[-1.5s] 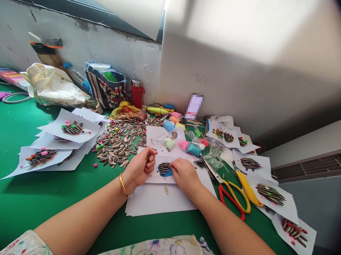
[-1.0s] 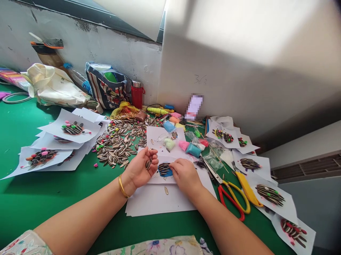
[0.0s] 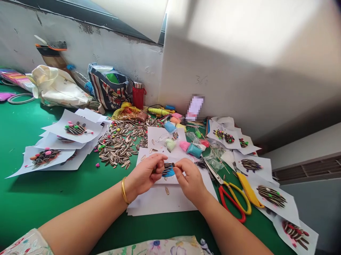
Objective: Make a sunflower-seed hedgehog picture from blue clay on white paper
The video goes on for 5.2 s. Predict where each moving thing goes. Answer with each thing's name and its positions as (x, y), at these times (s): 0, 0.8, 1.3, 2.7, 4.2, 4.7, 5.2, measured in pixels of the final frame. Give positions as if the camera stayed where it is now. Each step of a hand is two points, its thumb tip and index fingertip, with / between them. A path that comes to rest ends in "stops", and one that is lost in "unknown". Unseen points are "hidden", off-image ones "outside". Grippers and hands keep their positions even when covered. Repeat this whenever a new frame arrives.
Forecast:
small handful of sunflower seeds: (156, 169) hidden hidden (157, 173) (151, 164) (159, 174) (152, 164)
left hand: (165, 156)/(166, 159) (171, 165)/(169, 169) (168, 160)/(167, 162) (155, 149)/(170, 154) (147, 146)/(156, 150) (155, 151)/(169, 155) (149, 146)/(161, 149)
right hand: (175, 169)/(174, 174) (177, 169)/(172, 169) (177, 169)/(173, 170) (174, 169)/(168, 167) (172, 173)/(171, 174) (157, 181)/(160, 174) (181, 168)/(179, 171)

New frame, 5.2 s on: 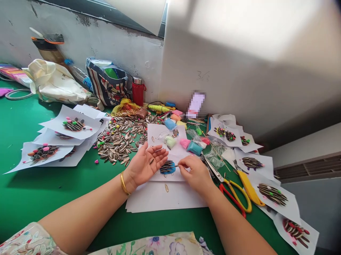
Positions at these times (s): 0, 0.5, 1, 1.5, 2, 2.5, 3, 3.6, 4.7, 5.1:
striped sunflower seed: hidden hidden hidden hidden (165, 168) (177, 162) (177, 164) (174, 163) (174, 162) (176, 160)
left hand: (148, 143)/(160, 146) (147, 143)/(157, 145) (148, 143)/(158, 146) (150, 144)/(163, 148) (157, 148)/(175, 153) (143, 140)/(152, 143) (145, 142)/(153, 145) (145, 142)/(153, 145) (149, 139)/(154, 143) (126, 135)/(124, 135)
right hand: (180, 165)/(178, 168) (176, 168)/(175, 170) (175, 169)/(174, 171) (170, 171)/(170, 172) (170, 170)/(167, 171) (181, 164)/(178, 163) (180, 164)/(176, 164) (178, 164)/(174, 165) (179, 163)/(174, 163) (181, 162)/(176, 162)

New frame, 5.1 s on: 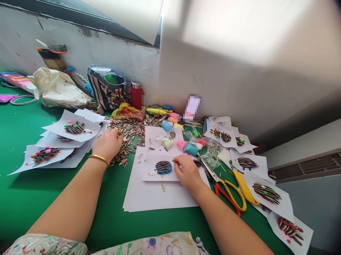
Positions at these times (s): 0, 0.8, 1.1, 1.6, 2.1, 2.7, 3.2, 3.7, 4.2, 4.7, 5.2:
handful of sunflower seeds: hidden hidden hidden (156, 161) (153, 161) (150, 156) (150, 156) (150, 157) (150, 158) (158, 168) (162, 175)
left hand: (124, 137)/(123, 137) (127, 141)/(124, 142) (123, 127)/(122, 131) (164, 152)/(161, 159) (162, 153)/(159, 161) (155, 149)/(155, 153) (154, 148)/(154, 153) (155, 148)/(155, 153) (154, 147)/(155, 153) (165, 162)/(166, 165) (170, 167)/(176, 166)
right hand: (177, 163)/(172, 163) (174, 164)/(171, 165) (175, 164)/(172, 165) (176, 164)/(172, 162) (177, 161)/(177, 164) (176, 162)/(175, 165) (176, 165)/(175, 169) (174, 166)/(173, 168) (173, 166)/(173, 167) (172, 169)/(169, 166) (170, 170)/(167, 169)

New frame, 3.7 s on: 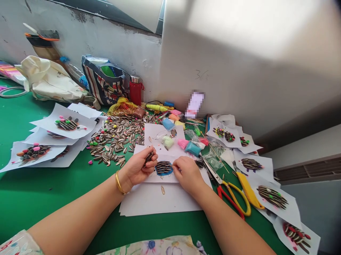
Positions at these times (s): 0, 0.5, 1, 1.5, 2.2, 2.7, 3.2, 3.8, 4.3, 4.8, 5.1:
handful of sunflower seeds: (149, 157) (149, 157) (157, 169) (162, 177) (154, 161) (154, 161) (153, 162) (157, 171) (160, 177) (164, 177) hidden
left hand: (155, 147)/(154, 153) (153, 146)/(155, 153) (165, 162)/(167, 166) (171, 169)/(178, 167) (161, 153)/(164, 155) (161, 152)/(163, 156) (160, 153)/(162, 156) (162, 153)/(172, 166) (168, 161)/(172, 180) (170, 168)/(170, 179) (172, 169)/(169, 174)
right hand: (175, 166)/(174, 169) (173, 166)/(173, 168) (173, 170)/(169, 167) (171, 171)/(168, 170) (164, 192)/(167, 193) (167, 185)/(163, 183) (164, 191)/(158, 190) (169, 176)/(166, 172) (166, 179)/(165, 176) (173, 174)/(169, 173) (174, 172)/(173, 173)

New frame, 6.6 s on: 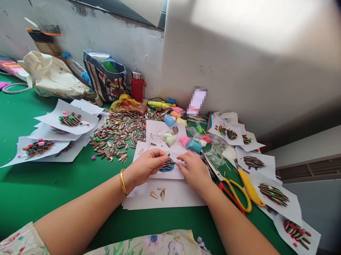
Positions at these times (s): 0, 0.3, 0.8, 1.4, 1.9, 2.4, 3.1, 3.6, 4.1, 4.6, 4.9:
striped sunflower seed: (168, 155) (168, 154) (168, 154) (168, 153) (168, 154) (168, 154) (169, 154) (171, 163) (178, 163) (175, 164) (174, 164)
left hand: (171, 157)/(166, 161) (170, 155)/(165, 159) (170, 155)/(164, 159) (169, 155)/(163, 159) (169, 155)/(163, 159) (169, 155)/(164, 159) (170, 156)/(164, 160) (174, 165)/(172, 168) (170, 157)/(169, 157) stops
right hand: (178, 163)/(176, 159) (177, 163)/(175, 164) (178, 164)/(176, 165) (177, 164)/(173, 164) (176, 164)/(171, 164) (176, 164)/(172, 164) (179, 163)/(174, 163) (173, 167)/(170, 165) (184, 163)/(180, 164) (180, 165)/(178, 167) (179, 165)/(177, 167)

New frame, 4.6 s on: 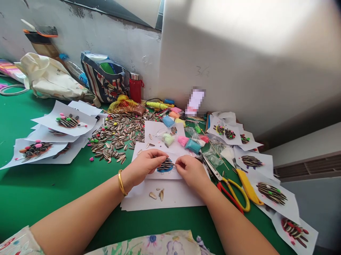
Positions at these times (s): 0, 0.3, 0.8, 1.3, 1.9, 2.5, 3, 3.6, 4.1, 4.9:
dark sunflower seed: hidden hidden hidden hidden (170, 162) (157, 200) stops
left hand: (169, 157)/(168, 158) (169, 157)/(168, 158) (169, 157)/(168, 158) (163, 159)/(171, 156) (172, 165)/(176, 168) (162, 152)/(165, 155) (171, 162)/(167, 165) (167, 153)/(163, 156) (167, 153)/(162, 156) (155, 146)/(166, 150)
right hand: (179, 165)/(176, 167) (177, 165)/(175, 168) (176, 165)/(175, 168) (174, 165)/(174, 167) (169, 169)/(168, 172) (165, 183)/(163, 186) (172, 170)/(170, 169) (180, 166)/(179, 169) (177, 166)/(176, 169) (177, 164)/(175, 163)

